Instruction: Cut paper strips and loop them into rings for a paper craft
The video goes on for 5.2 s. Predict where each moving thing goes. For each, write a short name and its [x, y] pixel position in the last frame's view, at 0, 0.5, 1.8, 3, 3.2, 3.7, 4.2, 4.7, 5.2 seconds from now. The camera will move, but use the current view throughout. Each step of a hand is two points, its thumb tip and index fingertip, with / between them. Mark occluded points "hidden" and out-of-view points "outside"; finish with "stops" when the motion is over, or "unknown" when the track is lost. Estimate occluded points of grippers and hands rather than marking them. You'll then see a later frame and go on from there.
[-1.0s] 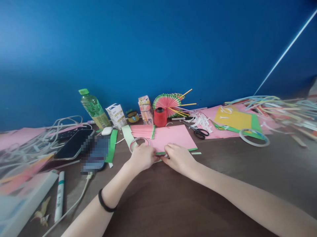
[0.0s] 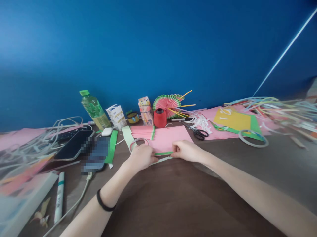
long pale green paper strip: [162, 160] [158, 161] [162, 163] [162, 163] [162, 163] [162, 163] [162, 163] [162, 163] [167, 166]
thin white tape roll: [139, 145] [139, 145] [165, 139] [164, 139] [165, 139] [165, 137] [161, 136] [155, 135] [141, 143]
left hand: [157, 159]/[152, 160] [156, 158]/[152, 158] [166, 148]/[169, 136] [163, 144]/[167, 146] [163, 144]/[167, 146] [163, 142]/[167, 144] [159, 139]/[166, 139] [152, 136]/[157, 132] [162, 163]/[165, 160]
right hand: [173, 156]/[175, 154] [169, 156]/[175, 154] [170, 144]/[167, 129] [171, 143]/[174, 146] [171, 142]/[174, 145] [172, 140]/[175, 143] [169, 142]/[172, 144] [170, 142]/[172, 143] [170, 148]/[178, 156]

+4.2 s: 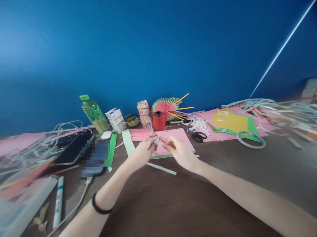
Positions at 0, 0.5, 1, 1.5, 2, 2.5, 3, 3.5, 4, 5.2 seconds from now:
long pale green paper strip: [157, 167] [157, 167] [162, 169] [149, 172] [150, 173] [150, 174] [150, 173] [150, 173] [154, 177] [148, 176]
thin white tape roll: [156, 140] [151, 139] [137, 147] stops
left hand: [155, 143]/[162, 144] [149, 140]/[154, 137] [159, 166]/[161, 163] [162, 161]/[165, 162] [165, 155]/[165, 161] [165, 157]/[166, 164] [165, 158]/[165, 164] [167, 158]/[167, 163] [167, 158]/[169, 164] [166, 158]/[165, 161]
right hand: [164, 147]/[167, 148] [165, 147]/[167, 147] [164, 152]/[172, 160] [168, 145]/[173, 147] [170, 151]/[173, 150] [170, 150]/[173, 149] [170, 150]/[173, 150] [170, 151]/[173, 149] [168, 151]/[172, 146] [179, 148]/[180, 150]

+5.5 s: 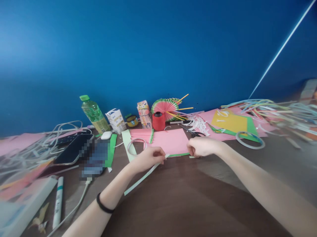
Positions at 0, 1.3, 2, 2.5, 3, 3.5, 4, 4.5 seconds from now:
long pale green paper strip: [147, 175] [146, 176] [144, 175] [144, 175] [162, 155] stops
short pale green paper strip: [193, 157] [190, 161] [170, 162] [170, 159] [167, 153] stops
right hand: [199, 155]/[195, 157] [197, 161]/[190, 157] [171, 165]/[171, 162] [171, 165]/[170, 164] [170, 152]/[168, 152] stops

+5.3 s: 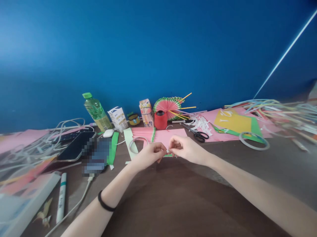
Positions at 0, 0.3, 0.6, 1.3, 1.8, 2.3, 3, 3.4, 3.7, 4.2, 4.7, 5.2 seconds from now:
long pale green paper strip: [129, 163] [128, 162] [128, 162] [166, 155] [149, 167] [145, 170] [149, 170] stops
thin white tape roll: [139, 145] [139, 145] [139, 145] [139, 145] [139, 145] [141, 145] [158, 139] [160, 142] [159, 142] [163, 146] [165, 146] [163, 143]
left hand: [165, 152]/[166, 156] [165, 152]/[166, 156] [166, 152]/[167, 156] [166, 155]/[166, 158] [152, 145]/[153, 147] [134, 143]/[135, 144] [158, 145]/[159, 144] [163, 147]/[165, 137] [168, 151]/[169, 148] [172, 151]/[173, 148] [169, 147]/[171, 146] [165, 147]/[169, 149]
right hand: [171, 151]/[172, 150] [172, 151]/[172, 150] [170, 151]/[170, 149] [171, 152]/[169, 149] [170, 160]/[169, 160] [168, 164]/[169, 166] [171, 149]/[162, 139] [171, 148]/[161, 137] [169, 148]/[162, 137] [169, 145]/[168, 144] [169, 145]/[170, 147] [170, 145]/[169, 146]

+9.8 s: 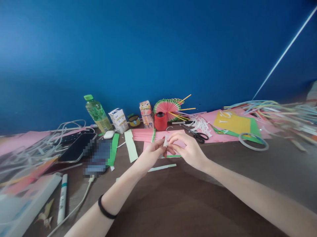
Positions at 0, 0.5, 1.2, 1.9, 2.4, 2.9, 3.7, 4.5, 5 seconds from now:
long pale green paper strip: [151, 170] [151, 170] [151, 170] [151, 170] [144, 186] [153, 186] [154, 185] [157, 182] [155, 180]
thin white tape roll: [165, 144] [166, 143] [161, 142] [141, 143] [143, 146] stops
left hand: [169, 147]/[173, 150] [166, 148]/[166, 153] [161, 147]/[165, 151] [155, 150]/[154, 149] [167, 161]/[168, 163] [169, 152]/[170, 155] [170, 152]/[173, 152] [171, 150]/[173, 151] [169, 148]/[171, 153]
right hand: [171, 144]/[171, 147] [172, 145]/[170, 147] [173, 140]/[173, 141] [170, 143]/[170, 143] [170, 144]/[170, 146] [171, 146]/[172, 149] [170, 145]/[172, 148] [171, 143]/[171, 145] [171, 145]/[170, 141]

